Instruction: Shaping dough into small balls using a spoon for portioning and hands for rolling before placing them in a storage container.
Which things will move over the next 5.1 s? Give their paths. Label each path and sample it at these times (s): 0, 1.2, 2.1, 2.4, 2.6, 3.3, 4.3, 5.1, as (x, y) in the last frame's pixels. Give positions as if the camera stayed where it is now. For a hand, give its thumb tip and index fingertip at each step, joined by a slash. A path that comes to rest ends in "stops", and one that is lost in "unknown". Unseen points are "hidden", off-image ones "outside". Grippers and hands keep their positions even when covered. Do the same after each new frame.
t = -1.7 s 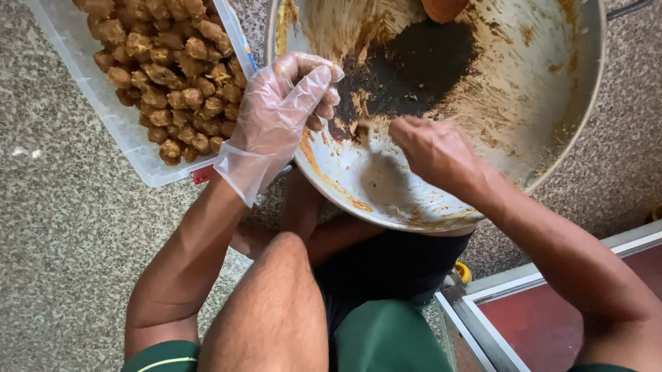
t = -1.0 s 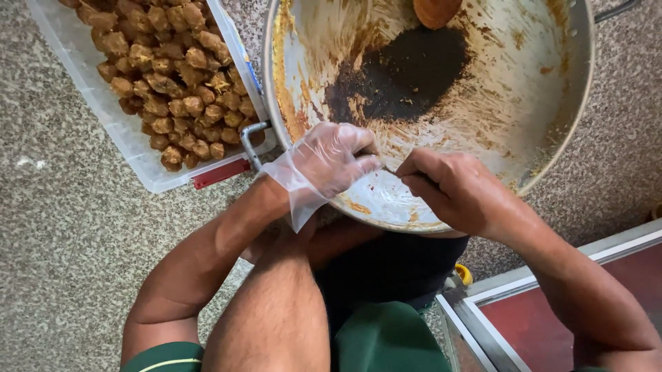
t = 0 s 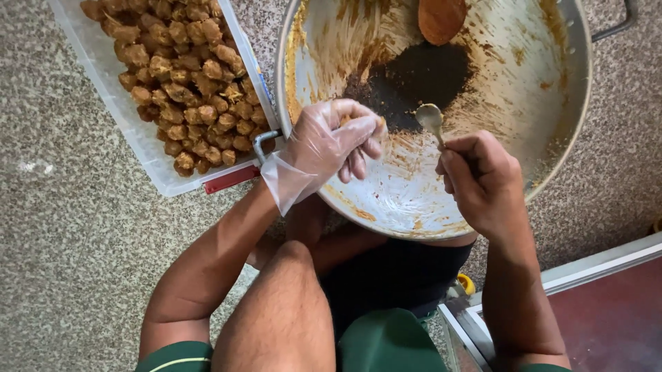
small metal spoon: (433, 125) (432, 120) (430, 122) (436, 122) (437, 121) (433, 123) (409, 39) (387, 54)
brown dough ball: (376, 126) (343, 114) (226, 84) (180, 72) (122, 84) hidden hidden hidden
left hand: (372, 122)/(378, 131) (374, 120)/(372, 100) (315, 81)/(333, 78) (219, 81)/(186, 44) (102, 46)/(135, 61) (143, 45)/(136, 29) (184, 52)/(189, 9) (288, 134)/(276, 87)
right hand: (452, 151)/(444, 147) (446, 150)/(440, 146) (441, 153)/(440, 150) (446, 153)/(446, 150) (447, 151)/(447, 148) (444, 153)/(445, 151) (429, 62)/(430, 60) (393, 20)/(393, 9)

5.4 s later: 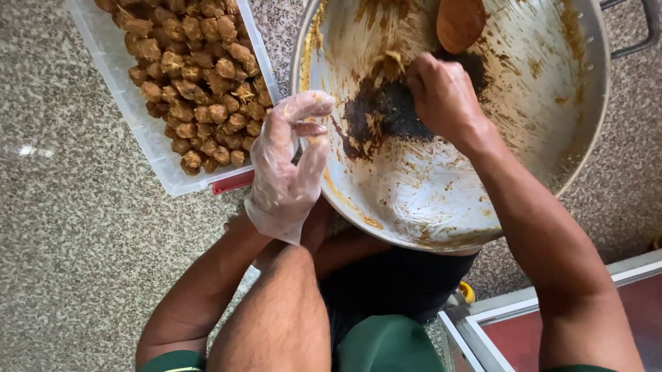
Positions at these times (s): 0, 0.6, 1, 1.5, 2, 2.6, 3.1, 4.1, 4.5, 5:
small metal spoon: (401, 68) (440, 108) (475, 119) (472, 127) (452, 132) (453, 131) (449, 130) (450, 139) (441, 138) (423, 23)
brown dough ball: (388, 65) (397, 77) (404, 88) (417, 107) (386, 110) (379, 107) (373, 105) (194, 78) hidden hidden
left hand: (323, 137)/(319, 97) (390, 95)/(383, 109) (391, 84)/(387, 88) (449, 76)/(435, 98) (402, 67)/(414, 76) (394, 94)/(393, 59) (406, 119)/(406, 100) (182, 32)/(188, 27) outside (296, 117)/(291, 79)
right hand: (423, 72)/(416, 88) (459, 130)/(456, 130) (485, 147)/(487, 150) (477, 155)/(481, 157) (460, 160)/(461, 160) (461, 156)/(459, 156) (458, 157)/(455, 157) (459, 164)/(459, 164) (452, 162)/(452, 162) (439, 35)/(448, 44)

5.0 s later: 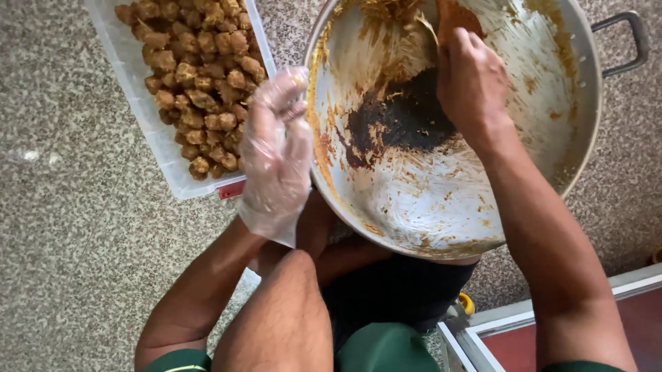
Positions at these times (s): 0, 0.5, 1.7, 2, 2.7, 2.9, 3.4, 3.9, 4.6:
small metal spoon: (429, 33) hidden (435, 137) (427, 141) (425, 121) (446, 117) (454, 140) (451, 143) (446, 148)
brown dough ball: hidden hidden (398, 110) (411, 120) (407, 111) (401, 114) (381, 113) (379, 109) (375, 103)
left hand: (306, 115)/(302, 79) (326, 130)/(316, 91) (411, 122)/(412, 84) (415, 136)/(431, 100) (408, 123)/(421, 98) (423, 134)/(421, 101) (399, 112)/(413, 103) (400, 105)/(404, 93) (410, 117)/(407, 95)
right hand: (444, 45)/(453, 53) (443, 34)/(440, 25) (457, 155)/(453, 153) (451, 155)/(448, 156) (448, 133)/(446, 142) (465, 131)/(466, 138) (470, 155)/(470, 159) (469, 159)/(471, 164) (464, 163)/(467, 166)

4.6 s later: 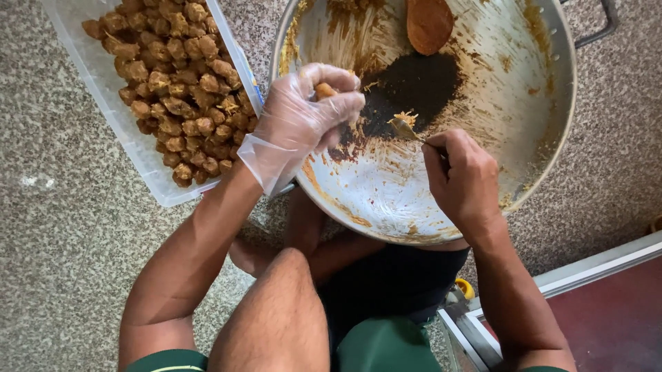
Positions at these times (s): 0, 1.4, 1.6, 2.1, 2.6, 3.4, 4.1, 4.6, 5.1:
small metal spoon: (410, 133) (408, 136) (407, 137) (405, 138) (391, 142) (390, 57) hidden hidden (392, 80)
left hand: (361, 104)/(357, 83) (265, 74)/(258, 33) (107, 65)/(177, 89) (207, 101)/(196, 60) (378, 171)/(377, 107) (356, 129)/(334, 140) (308, 107)/(317, 101) (302, 101)/(309, 94) (313, 99)/(319, 100)
right hand: (430, 147)/(432, 150) (427, 151)/(429, 150) (426, 152)/(427, 149) (422, 150)/(422, 149) (409, 154)/(411, 148) (411, 65)/(413, 70) (392, 44)/(384, 29) (373, 34)/(371, 25) (417, 90)/(415, 92)

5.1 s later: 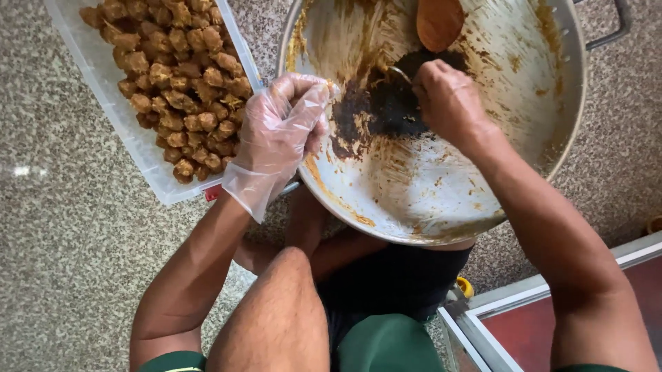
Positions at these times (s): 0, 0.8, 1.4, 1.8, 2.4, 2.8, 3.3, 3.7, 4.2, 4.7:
small metal spoon: (399, 73) (392, 176) hidden hidden hidden (397, 149) (437, 151) (432, 152) (428, 105) (361, 2)
brown dough ball: (376, 79) (371, 164) hidden hidden hidden hidden (119, 116) hidden hidden hidden
left hand: (324, 95)/(330, 96) (394, 174)/(387, 156) (342, 104)/(347, 116) (269, 130)/(278, 127) (240, 152)/(223, 118) (238, 123)/(233, 98) (107, 82)/(138, 76) (126, 44)/(173, 51) (146, 31)/outside (290, 131)/(292, 95)
right hand: (424, 84)/(422, 86) (410, 183)/(410, 182) (451, 259)/(424, 244) unknown

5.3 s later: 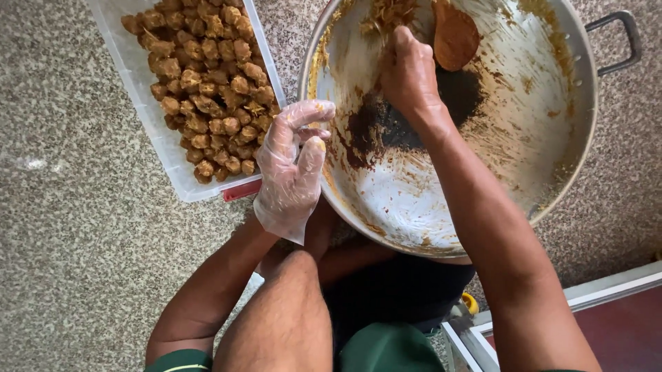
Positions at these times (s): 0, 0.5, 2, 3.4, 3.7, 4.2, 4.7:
small metal spoon: (391, 74) (394, 125) (429, 163) (428, 168) (429, 168) (424, 168) (424, 162)
brown dough ball: hidden (377, 124) hidden hidden (292, 127) (224, 105) (165, 86)
left hand: (321, 139)/(323, 108) (384, 137)/(371, 98) (390, 97)/(398, 114) (389, 78)/(394, 111) (312, 86)/(329, 92) (215, 81)/(212, 56) (120, 63)/(140, 41)
right hand: (395, 51)/(395, 58) (414, 148)/(411, 150) (440, 181)/(436, 182) (438, 185)/(433, 182) (437, 186)/(435, 185) (431, 188)/(434, 190) (434, 185)/(435, 183)

